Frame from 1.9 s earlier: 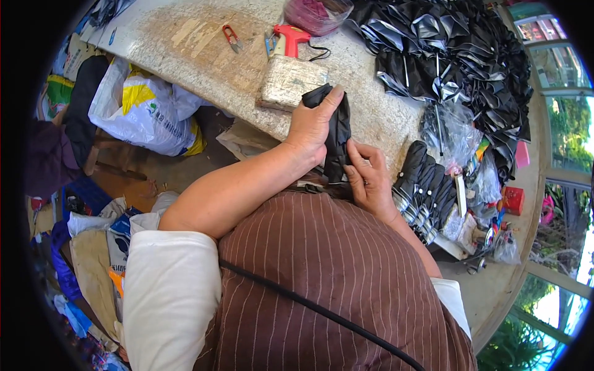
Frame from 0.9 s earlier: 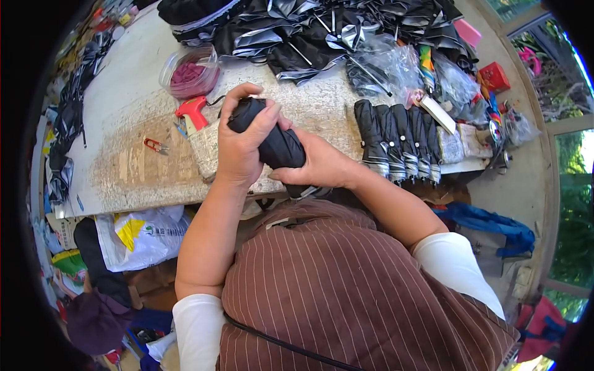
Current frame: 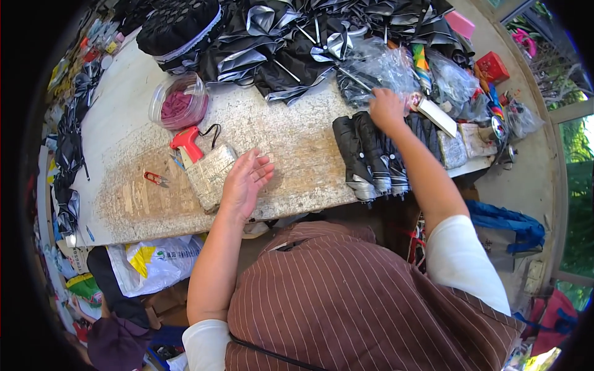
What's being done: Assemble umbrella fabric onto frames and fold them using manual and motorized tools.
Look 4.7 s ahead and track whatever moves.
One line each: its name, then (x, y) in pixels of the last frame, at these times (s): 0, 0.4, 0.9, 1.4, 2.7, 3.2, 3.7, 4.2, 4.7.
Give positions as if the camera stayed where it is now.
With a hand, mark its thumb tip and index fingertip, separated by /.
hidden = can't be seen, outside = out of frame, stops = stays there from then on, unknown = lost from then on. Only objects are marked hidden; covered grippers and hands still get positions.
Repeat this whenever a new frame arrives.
rolled black umbrella with silver trim: (352, 156) (352, 156) (352, 156) (349, 149) (246, 222) (230, 220) (240, 235) (310, 167) (345, 162)
black umbrella with silver lining and metal shaft: (299, 65) (295, 66) (243, 70) (229, 112) stops
left hand: (253, 158)/(259, 154) (213, 176)/(232, 163) (190, 172)/(223, 140) (234, 193)/(247, 184) (199, 195)/(202, 188) (184, 194)/(192, 189) (199, 198)/(199, 198) (214, 178)/(206, 149) (231, 189)/(239, 172)
right hand: (370, 103)/(372, 93) (362, 92)/(362, 93) (378, 129)/(360, 137) (345, 177)/(356, 147) (242, 196)/(239, 187) (270, 210)/(273, 205) (298, 240)/(298, 230) (301, 196)/(304, 142) (322, 165)/(321, 145)

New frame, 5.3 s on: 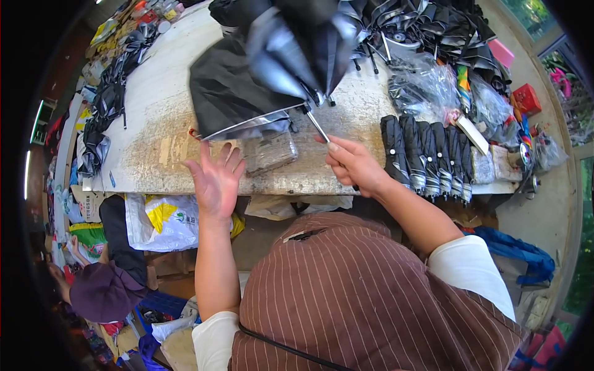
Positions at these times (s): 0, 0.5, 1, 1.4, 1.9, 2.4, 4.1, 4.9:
black umbrella with silver lining and metal shaft: (274, 65) (278, 60) (359, 98) (369, 87) (379, 126) (368, 133) (334, 192) (393, 131)
left hand: (194, 157)/(219, 135) (254, 107)/(262, 92) (314, 135)/(309, 107) (220, 137)/(226, 130) (246, 152)/(232, 137) (298, 187)/(276, 177) (204, 137)/(219, 69) (313, 171)/(295, 165)
right hand: (332, 149)/(318, 141) (341, 145)/(319, 132) (317, 156)/(307, 134) (355, 134)/(360, 145) (370, 164)/(365, 154) (357, 144)/(353, 120) (340, 154)/(320, 134) (388, 160)/(389, 140)

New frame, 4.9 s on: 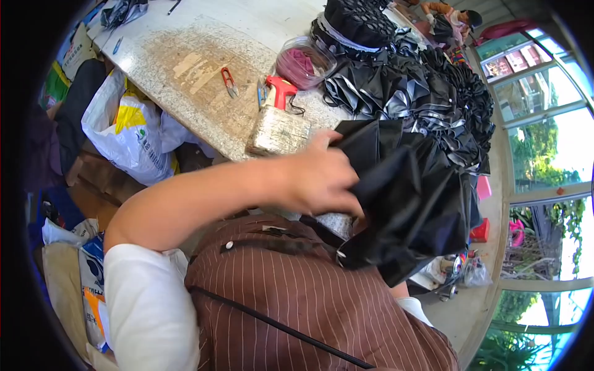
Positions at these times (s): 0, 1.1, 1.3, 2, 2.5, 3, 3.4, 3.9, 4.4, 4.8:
black umbrella with silver lining and metal shaft: (404, 195) (384, 196) (375, 197) (316, 174) (347, 198) (344, 166) (376, 132) (323, 120) (328, 141) (300, 137)
left hand: (349, 187)/(334, 174) (343, 147)/(344, 144) (363, 140)/(355, 136) (264, 156)/(273, 153) (288, 161)/(276, 168) (399, 88)/(392, 94) (360, 184)/(363, 184) (280, 100)/(292, 93) (294, 126)/(335, 102) (273, 123)/(279, 85)
right hand: (379, 212)/(384, 198) (350, 224)/(348, 205) (352, 232)/(347, 213) (362, 202)/(366, 198) (344, 220)/(341, 197) (343, 199)/(344, 179) (391, 170)/(396, 166) (315, 184)/(326, 173) (308, 235)/(301, 235) (348, 197)/(353, 179)

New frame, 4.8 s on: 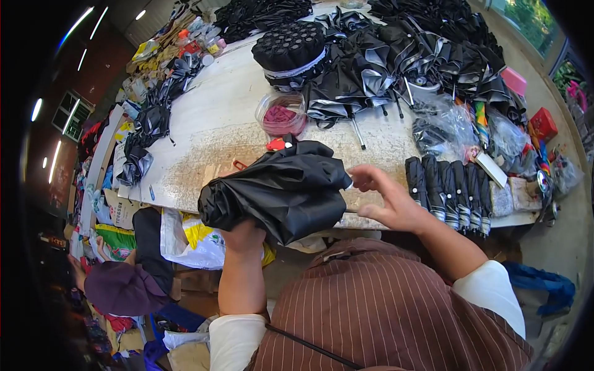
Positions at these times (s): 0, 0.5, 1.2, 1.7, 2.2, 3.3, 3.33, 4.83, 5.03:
black umbrella with silver lining and metal shaft: (278, 193) (272, 235) (316, 256) (338, 259) (341, 267) (291, 184) (309, 182) (316, 199) (314, 197)
left hand: (247, 203)/(243, 171) (241, 249)/(208, 220) (301, 278)/(285, 267) (321, 296)/(319, 285) (327, 301)/(330, 293) (285, 155)/(256, 105) (301, 164)/(271, 103) (299, 170)/(288, 149) (289, 169)/(276, 154)
right hand: (351, 208)/(352, 189) (364, 217)/(363, 213) (350, 248)/(349, 239) (365, 253)/(370, 242) (367, 276)/(364, 267) (295, 202)/(272, 158) (295, 199)/(276, 156) (357, 219)/(359, 213) (371, 227)/(371, 219)

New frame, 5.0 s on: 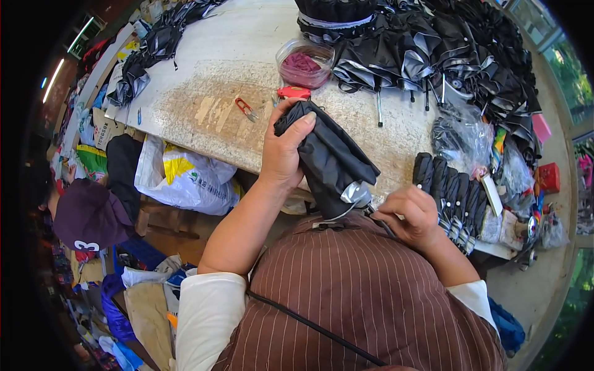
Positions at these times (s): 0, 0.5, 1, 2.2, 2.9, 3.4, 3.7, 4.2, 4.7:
black umbrella with silver lining and metal shaft: (329, 162) (330, 166) (358, 160) (341, 136) (338, 109) (395, 120) (381, 145) (368, 152) (350, 156)
left hand: (310, 122)/(299, 101) (324, 123)/(312, 85) (366, 116)/(369, 59) (354, 121)/(348, 93) (346, 71)/(327, 48) (368, 60)/(372, 61) (364, 86)/(371, 91) (357, 96)/(360, 100) (351, 120)/(344, 125)
right hand: (379, 214)/(383, 207) (400, 200)/(414, 152) (369, 216)/(347, 182) (422, 174)/(408, 122) (386, 163)/(393, 133) (354, 171)/(352, 178) (407, 145)/(405, 134) (399, 133)/(395, 129) (361, 173)/(361, 159)

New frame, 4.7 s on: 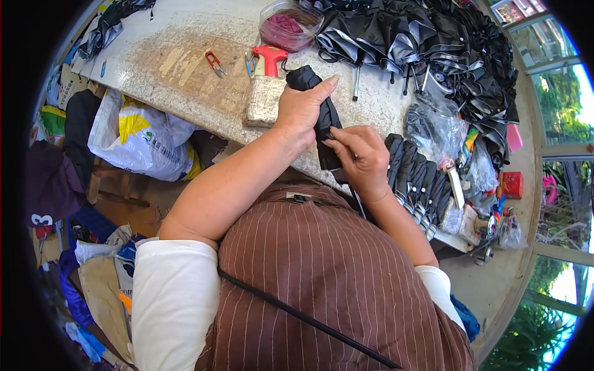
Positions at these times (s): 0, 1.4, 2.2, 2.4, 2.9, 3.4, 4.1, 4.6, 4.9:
black umbrella with silver lining and metal shaft: (324, 122) (161, 195) (158, 177) (166, 155) (191, 117) (202, 112) (199, 116) (155, 41) (222, 78)
red thread snips: (214, 63) (219, 67) (189, 119) (196, 149) (229, 125) (247, 114) (262, 68) (325, 72) (328, 75)
left hand: (331, 84)/(323, 89) (118, 185)/(130, 180) (120, 152)/(135, 145) (127, 121)/(145, 116) (153, 66)/(175, 67) (168, 54)/(187, 59) (167, 58)/(185, 66) (163, 13)/(150, 7) (231, 64)/(217, 52)
right hand: (334, 142)/(337, 127) (229, 60)/(207, 57) (210, 122)/(195, 120) (217, 157)/(200, 144) (236, 156)/(225, 127) (256, 139)/(244, 106) (266, 80)/(270, 58) (321, 78)/(334, 64) (304, 102)/(315, 70)

